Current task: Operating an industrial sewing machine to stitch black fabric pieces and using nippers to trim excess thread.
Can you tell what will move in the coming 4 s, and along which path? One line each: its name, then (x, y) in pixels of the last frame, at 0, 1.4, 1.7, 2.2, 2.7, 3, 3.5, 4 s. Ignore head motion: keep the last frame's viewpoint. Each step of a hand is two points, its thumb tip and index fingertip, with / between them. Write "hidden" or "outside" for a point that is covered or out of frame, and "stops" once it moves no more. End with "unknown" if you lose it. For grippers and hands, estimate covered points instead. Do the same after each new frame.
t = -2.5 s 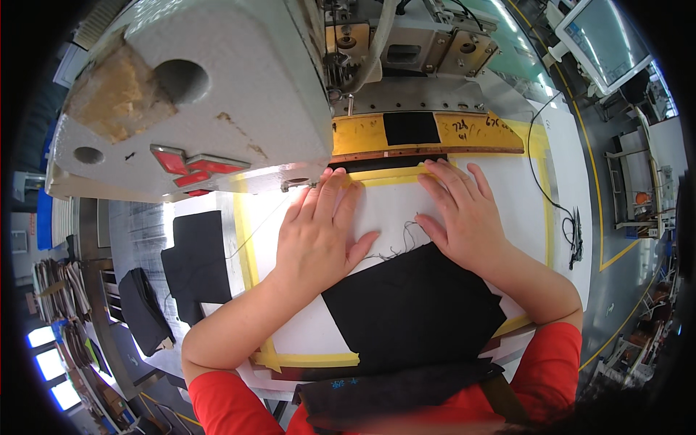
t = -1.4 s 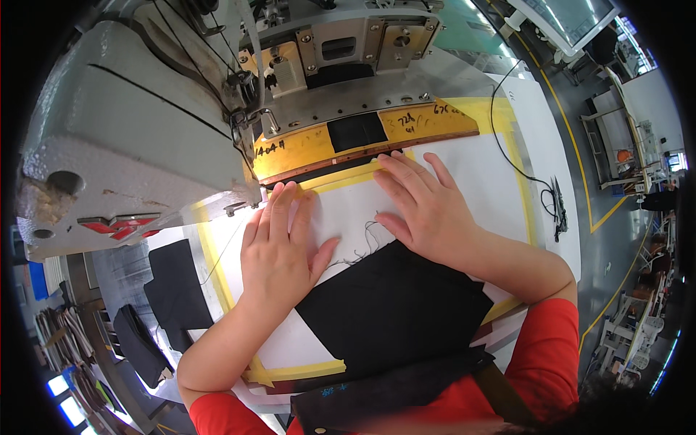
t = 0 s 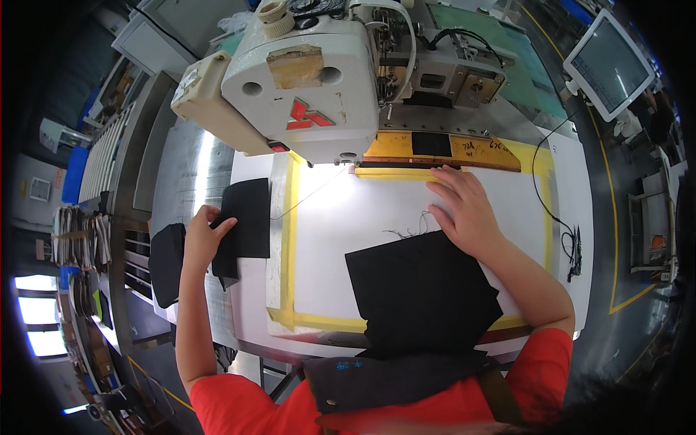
black fabric panel with rounded corner: (244, 223) (400, 223) (387, 206) (425, 236) (410, 210) stops
small black fabric strip: (419, 149) (432, 145) stops
left hand: (229, 216)/(216, 213) (354, 221)/(350, 210) (352, 243)/(358, 230) (386, 266)/(394, 240) (381, 229)/(382, 194) (383, 227)/(381, 185) stops
right hand: (436, 208)/(433, 184) (446, 209)/(440, 208) (444, 226)/(431, 222) (449, 207)/(444, 208) (417, 169)/(431, 174) (416, 168)/(432, 171) (419, 172)/(433, 169) (404, 169)/(403, 164)

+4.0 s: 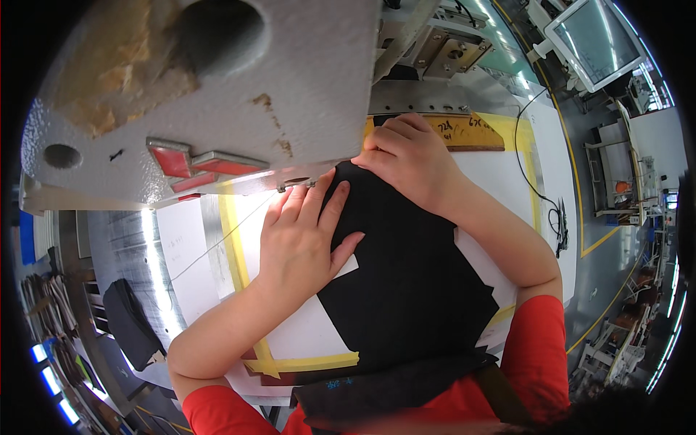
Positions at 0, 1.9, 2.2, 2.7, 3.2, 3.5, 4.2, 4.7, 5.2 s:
black fabric panel with rounded corner: (386, 220) (365, 209) (356, 210) (355, 208) (354, 210) (356, 206) (367, 213) stops
left hand: (352, 236)/(342, 184) (336, 237)/(336, 185) (334, 235)/(332, 182) (332, 233)/(329, 182) (333, 237)/(329, 187) (336, 235)/(332, 185) (351, 243)/(335, 189) (347, 239)/(332, 186) (352, 241)/(335, 186)
right hand: (366, 164)/(366, 158) (378, 234)/(382, 184) (361, 230)/(364, 173) (366, 222)/(366, 175) (370, 233)/(375, 181) (367, 231)/(375, 178) (385, 229)/(384, 174) (385, 230)/(390, 173) (390, 227)/(392, 174)

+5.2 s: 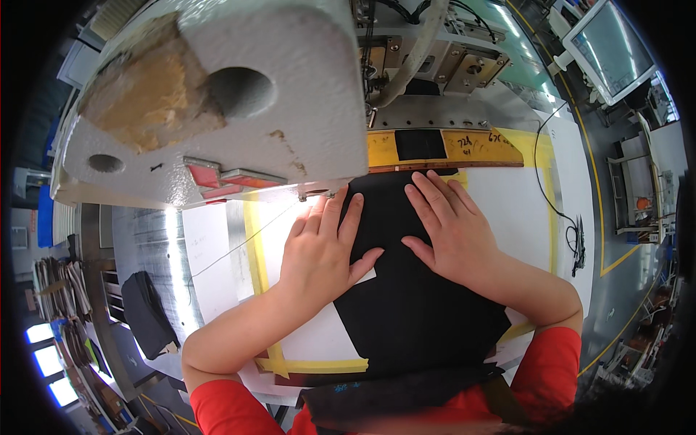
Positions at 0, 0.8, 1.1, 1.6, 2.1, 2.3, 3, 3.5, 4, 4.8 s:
black fabric panel with rounded corner: (386, 223) (383, 223) (382, 222) (379, 226) (375, 234) (378, 235) (393, 226) (348, 223) stops
black fabric panel: hidden hidden hidden (430, 317) (430, 317) (430, 317) (430, 317) (442, 261) (436, 228) (442, 256)
left hand: (371, 251)/(356, 196) (366, 251)/(354, 196) (365, 249)/(356, 195) (362, 248)/(351, 195) (355, 247)/(348, 196) (355, 246)/(347, 196) (387, 244)/(380, 202) (430, 233)/(437, 220) (434, 237)/(433, 204) (442, 238)/(453, 214)
right hand: (409, 239)/(412, 187) (405, 239)/(409, 185) (404, 238)/(413, 185) (401, 239)/(405, 186) (400, 240)/(402, 189) (405, 242)/(408, 192) (440, 239)/(441, 195) (455, 228)/(451, 218) (455, 200)/(449, 188) (468, 244)/(467, 241)

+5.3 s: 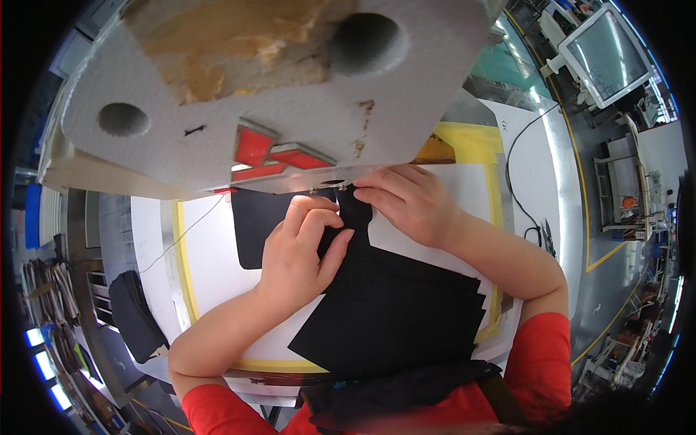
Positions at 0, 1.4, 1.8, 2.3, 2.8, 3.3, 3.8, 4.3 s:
black fabric panel: (353, 234) (352, 255) (353, 253) (351, 229) stops
left hand: (344, 234)/(338, 215) (341, 234)/(341, 189) (339, 234)/(341, 189) (349, 232)/(345, 187) stops
right hand: (371, 204)/(361, 194) (364, 224)/(357, 190) (368, 229)/(357, 193) (360, 170)/(366, 159) (367, 175)/(363, 161) (366, 219)/(358, 194) (369, 224)/(361, 191) (364, 219)/(359, 194)

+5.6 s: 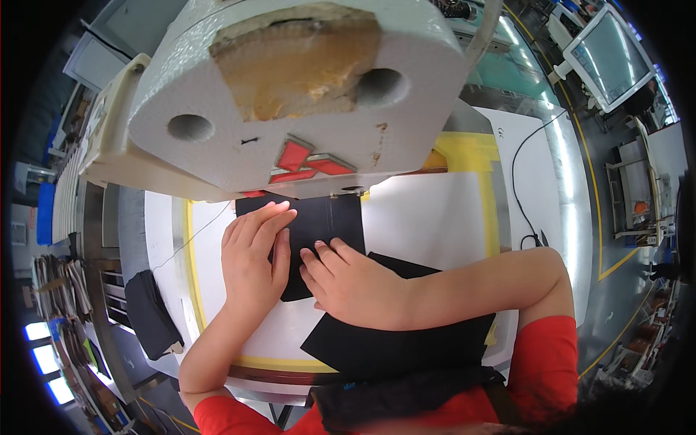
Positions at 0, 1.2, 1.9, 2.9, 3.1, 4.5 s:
black fabric panel with rounded corner: (302, 234) (264, 255) (271, 259) (491, 350) (474, 346) hidden
black fabric panel: (346, 226) (321, 254) (326, 254) hidden hidden hidden
stack of black fabric panels: (397, 346) (397, 346) (397, 346) (356, 342) (342, 340) (317, 339)
left hand: (281, 235)/(289, 217) (289, 290)/(299, 280) (275, 274)/(283, 255) (322, 286)/(325, 268) (307, 289)/(303, 273) (132, 289)/(137, 296)
right hand: (325, 293)/(311, 268) (309, 337)/(286, 324) (318, 331)/(288, 318) (538, 340)/(540, 335) (490, 342)/(490, 336) (288, 249)/(290, 247)

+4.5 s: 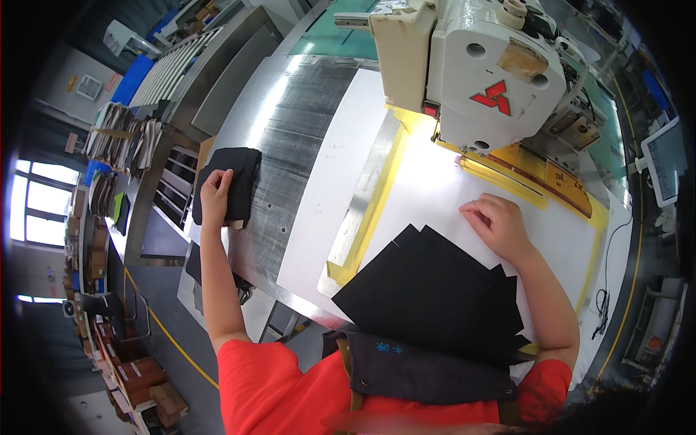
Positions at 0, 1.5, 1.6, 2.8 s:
small black fabric strip: (232, 183) (487, 191) (488, 191) (507, 179)
left hand: (231, 169)/(230, 179) (435, 210)/(444, 195) (446, 226)/(458, 208) (465, 225)/(485, 182)
right hand: (466, 213)/(467, 212) (523, 207)/(521, 192) (529, 209)/(528, 193) (491, 233)/(514, 200)

